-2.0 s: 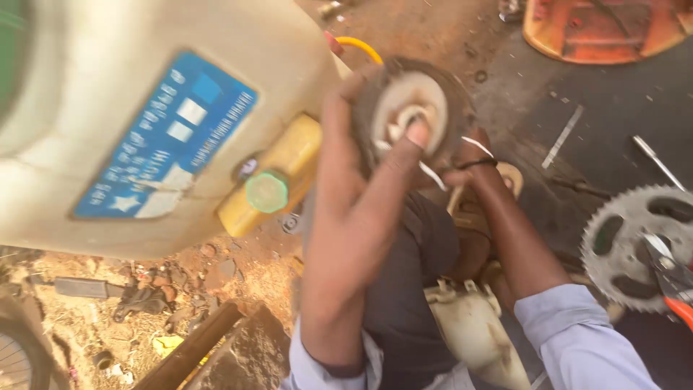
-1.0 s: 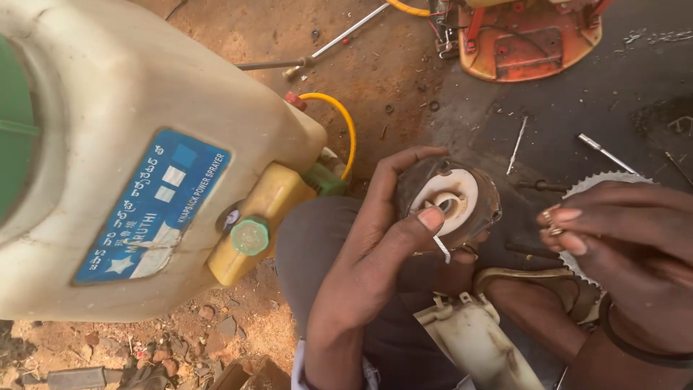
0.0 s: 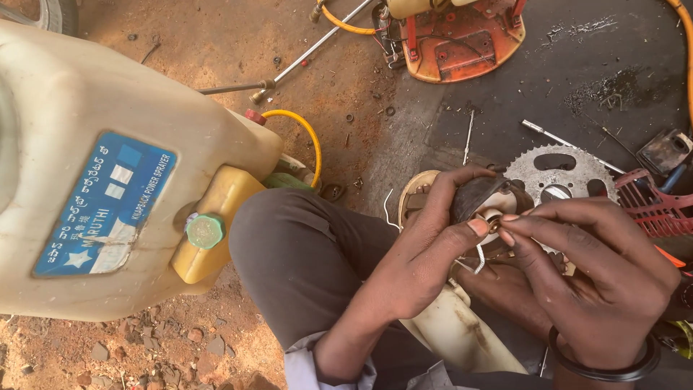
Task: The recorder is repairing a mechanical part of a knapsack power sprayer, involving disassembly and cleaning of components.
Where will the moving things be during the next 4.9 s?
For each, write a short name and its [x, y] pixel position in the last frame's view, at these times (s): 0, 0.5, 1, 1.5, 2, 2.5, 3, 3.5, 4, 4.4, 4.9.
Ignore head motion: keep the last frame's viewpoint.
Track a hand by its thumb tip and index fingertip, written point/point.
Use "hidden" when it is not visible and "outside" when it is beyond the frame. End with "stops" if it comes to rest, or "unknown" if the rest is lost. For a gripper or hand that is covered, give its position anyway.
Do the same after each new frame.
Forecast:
recoil starter housing with white pulley and cord: [489, 208] [488, 207] [500, 212] [497, 210] [431, 174] [374, 156] [439, 176] [550, 253] [554, 269] stops
steel screwdriver shaft: [469, 136] [469, 136] [469, 136] [469, 136] [469, 136] [475, 117] [551, 140] [678, 267] [640, 274] [626, 273] [615, 280]
small metal screw: [496, 221] [495, 219] [473, 204] [452, 191] [430, 177] [372, 157] [440, 176] [551, 253] [551, 268] stops
left hand: [480, 224]/[489, 176] [486, 225]/[482, 172] [492, 257]/[492, 173] [503, 238]/[498, 172] [425, 189]/[419, 141] [369, 160]/[361, 134] [434, 181]/[425, 149] [547, 256]/[550, 230] [552, 269]/[558, 247] [546, 267]/[547, 243] [551, 284]/[551, 242]
right hand: [517, 236]/[522, 210] [512, 235]/[514, 210] [512, 228]/[525, 221] [510, 219]/[526, 222] [487, 103]/[504, 90] [474, 129]/[487, 117] [550, 141]/[556, 141] [676, 274]/outside [641, 276]/[672, 265] [624, 276]/[655, 265] [611, 278]/[614, 271]

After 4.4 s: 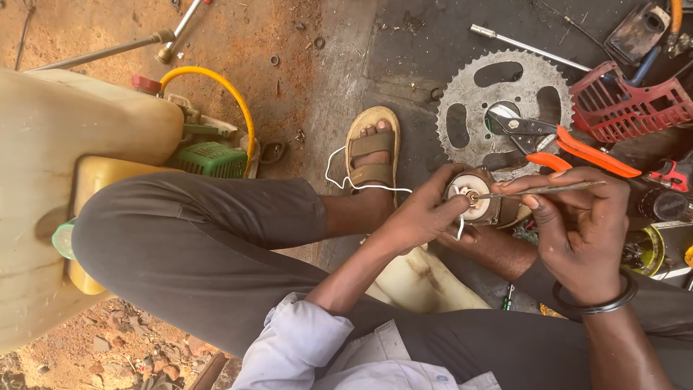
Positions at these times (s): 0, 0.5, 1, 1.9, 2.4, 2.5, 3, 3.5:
recoil starter housing with white pulley and cord: [473, 197] [474, 200] [456, 201] [425, 141] [423, 156] [422, 155] [430, 152] [446, 167]
steel screwdriver shaft: [539, 191] [530, 197] [514, 199] [474, 123] [480, 149] [480, 148] [499, 174] [514, 210]
green screwdriver handle: hidden hidden hidden hidden hidden hidden [473, 210] [681, 312]
small metal screw: [472, 197] [475, 200] [455, 202] hidden hidden hidden hidden hidden
left hand: [466, 199]/[471, 171] [472, 216]/[475, 170] [476, 216]/[465, 180] [434, 159]/[444, 149] [435, 176]/[439, 158] [433, 177]/[437, 158] [432, 184]/[448, 166] [426, 200]/[461, 183]
right hand: [532, 196]/[560, 177] [522, 200]/[522, 193] [495, 204]/[505, 194] [506, 211]/[506, 203] [444, 177]/[454, 146] [445, 176]/[454, 146] [477, 217]/[483, 208] [675, 323]/[664, 318]

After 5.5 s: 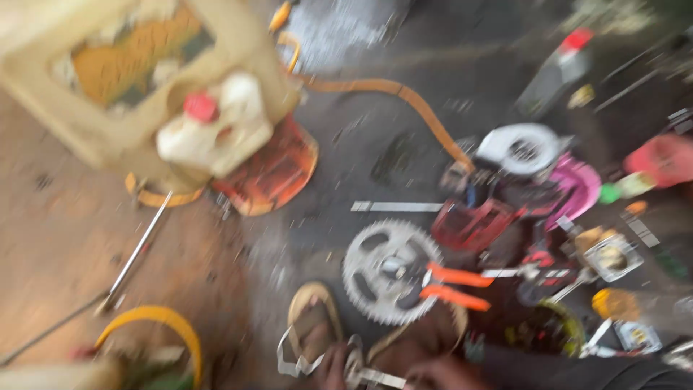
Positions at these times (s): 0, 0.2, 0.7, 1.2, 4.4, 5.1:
recoil starter housing with white pulley and cord: [353, 363] outside outside outside outside outside
steel screwdriver shaft: [381, 378] outside outside outside hidden outside
left hand: [355, 341]/[362, 341] [356, 370]/[364, 371] [355, 384]/[365, 387] outside outside outside
right hand: [473, 317]/[462, 297] outside outside outside outside outside

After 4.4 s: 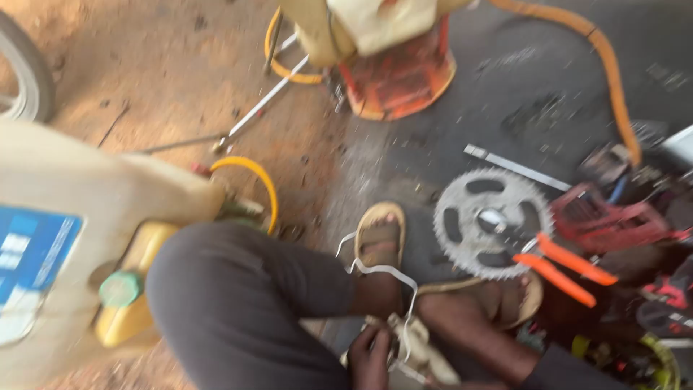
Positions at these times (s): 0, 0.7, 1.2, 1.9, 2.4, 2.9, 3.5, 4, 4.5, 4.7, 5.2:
recoil starter housing with white pulley and cord: [382, 344] [395, 324] [396, 329] [394, 327] [390, 332] [397, 333] [393, 335] [392, 337] [391, 334] [384, 318] [416, 326]
steel screwdriver shaft: hidden [416, 357] [415, 358] [418, 356] [403, 366] [408, 362] [394, 367] [397, 374] [398, 363] [416, 325] [419, 211]
green screwdriver handle: hidden hidden [457, 388] [454, 382] outside outside outside outside outside [458, 353] [414, 246]
left hand: [386, 331]/[394, 334] [391, 315]/[402, 319] [389, 315]/[402, 317] [389, 312]/[401, 312] [385, 318]/[398, 317] [385, 315]/[400, 315] [385, 321]/[399, 319] [386, 322]/[400, 319] [381, 318]/[395, 313] [374, 299]/[389, 295] [399, 297]/[420, 304]
right hand: outside/[433, 383] [447, 380]/[436, 364] outside/[436, 362] [450, 388]/[440, 350] [440, 370]/[427, 367] outside/[434, 363] outside/[421, 368] [434, 387]/[425, 378] [445, 371]/[428, 368] [454, 352]/[441, 333] [427, 349]/[430, 308]

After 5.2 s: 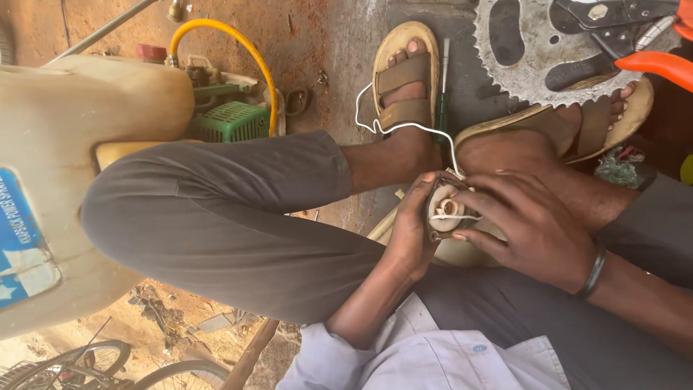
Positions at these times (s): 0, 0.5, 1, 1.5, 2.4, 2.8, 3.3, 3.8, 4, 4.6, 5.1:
recoil starter housing with white pulley and cord: [447, 208] [464, 222] [466, 232] [467, 240] [466, 223] [460, 219] [458, 215] [461, 227] [476, 231] [481, 228] [420, 200]
left hand: [422, 177]/[452, 178] [450, 182]/[472, 190] [461, 190]/[481, 200] [469, 200]/[485, 209] [457, 195]/[477, 203] [442, 186]/[472, 193] [442, 232]/[459, 176] [455, 250]/[445, 175] [466, 256]/[459, 188] [473, 242]/[481, 196] [421, 222]/[398, 177]
right hand: [463, 233]/[460, 185] [473, 233]/[466, 207] [477, 233]/[472, 214] [475, 240]/[468, 223] [472, 249]/[467, 234] [512, 232]/[493, 218] [524, 207]/[512, 196] [531, 202]/[508, 179] [508, 238]/[493, 185] [482, 236]/[480, 190] [451, 133]/[460, 116]

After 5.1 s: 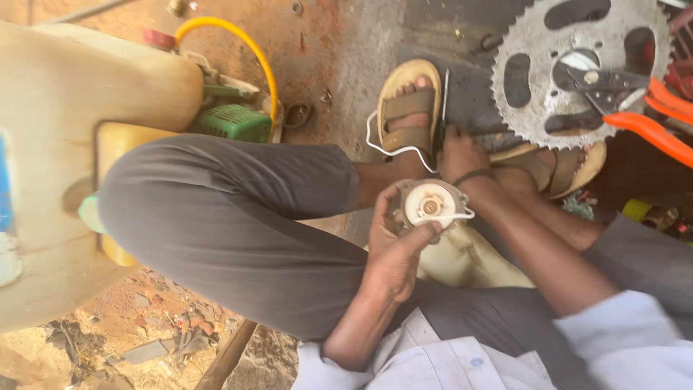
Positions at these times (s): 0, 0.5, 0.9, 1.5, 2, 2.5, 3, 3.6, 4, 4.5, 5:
recoil starter housing with white pulley and cord: [431, 206] [433, 212] [469, 232] [462, 231] [438, 225] [421, 231] [421, 251] [423, 249] [429, 257] [438, 260] [439, 262]
steel screwdriver shaft: [445, 95] [463, 154] [541, 267] [506, 252] [467, 245] [455, 254] [460, 281] [452, 288] [449, 295] [452, 297] [455, 286]
green screwdriver handle: [440, 138] [489, 175] [594, 296] [567, 284] [536, 282] [507, 279] [518, 302] hidden hidden hidden hidden
left hand: [434, 226]/[408, 183] [459, 234]/[444, 185] [455, 196]/[478, 194] [465, 200]/[477, 208] [432, 199]/[450, 203] [412, 204]/[428, 209] [407, 217]/[425, 222] [405, 215]/[425, 219] [417, 220]/[439, 229] [424, 225]/[445, 232] [423, 227]/[442, 233]
right hand: [440, 151]/[449, 136] [478, 180]/[485, 174] [577, 305]/[556, 251] [553, 294]/[536, 265] [500, 278]/[487, 259] [526, 314]/[476, 270] [495, 309]/[487, 270] [482, 305]/[466, 276] [511, 304]/[495, 268] [532, 323]/[485, 273] [529, 334]/[490, 289]

